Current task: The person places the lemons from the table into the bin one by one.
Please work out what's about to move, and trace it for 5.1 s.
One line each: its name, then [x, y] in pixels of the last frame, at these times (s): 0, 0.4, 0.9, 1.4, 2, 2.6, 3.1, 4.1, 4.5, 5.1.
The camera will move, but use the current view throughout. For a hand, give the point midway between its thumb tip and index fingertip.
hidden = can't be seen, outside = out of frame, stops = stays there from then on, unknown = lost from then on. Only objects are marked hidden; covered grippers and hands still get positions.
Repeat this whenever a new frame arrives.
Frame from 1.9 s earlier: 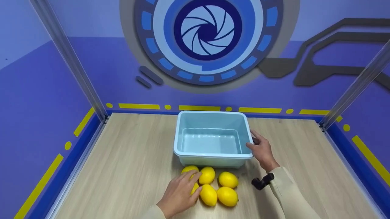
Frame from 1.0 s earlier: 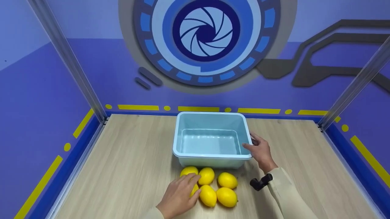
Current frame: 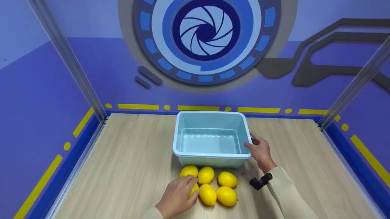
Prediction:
left hand: [201, 187] [201, 189] [200, 192] [200, 192] [200, 193] [201, 196] [202, 199] stops

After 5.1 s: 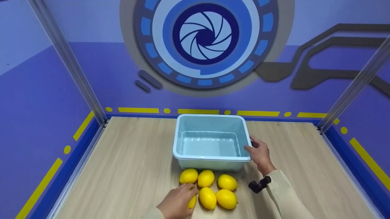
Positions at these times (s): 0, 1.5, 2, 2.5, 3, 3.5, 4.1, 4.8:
yellow lemon: [190, 198] [188, 194] [188, 192] [188, 191] [189, 191] [189, 190] [189, 188] [190, 185]
left hand: [199, 202] [198, 199] [197, 195] [197, 194] [196, 194] [197, 192] [198, 189] [198, 186]

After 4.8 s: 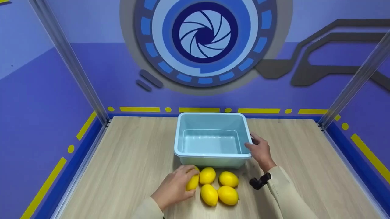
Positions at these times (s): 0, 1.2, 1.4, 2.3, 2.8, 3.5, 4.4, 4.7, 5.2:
yellow lemon: [191, 181] [191, 176] [191, 175] [191, 172] [191, 170] [190, 168] [189, 166] stops
left hand: [199, 183] [201, 177] [200, 176] [200, 173] [201, 171] [200, 169] [198, 167] stops

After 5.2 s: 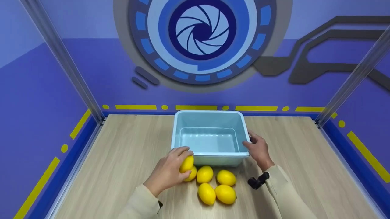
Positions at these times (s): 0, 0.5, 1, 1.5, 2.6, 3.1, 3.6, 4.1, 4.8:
yellow lemon: [186, 164] [186, 162] [185, 161] [184, 159] [183, 153] [183, 152] [184, 150] [183, 148] [186, 146]
left hand: [195, 164] [195, 162] [194, 160] [193, 158] [192, 153] [192, 152] [193, 149] [192, 148] [194, 146]

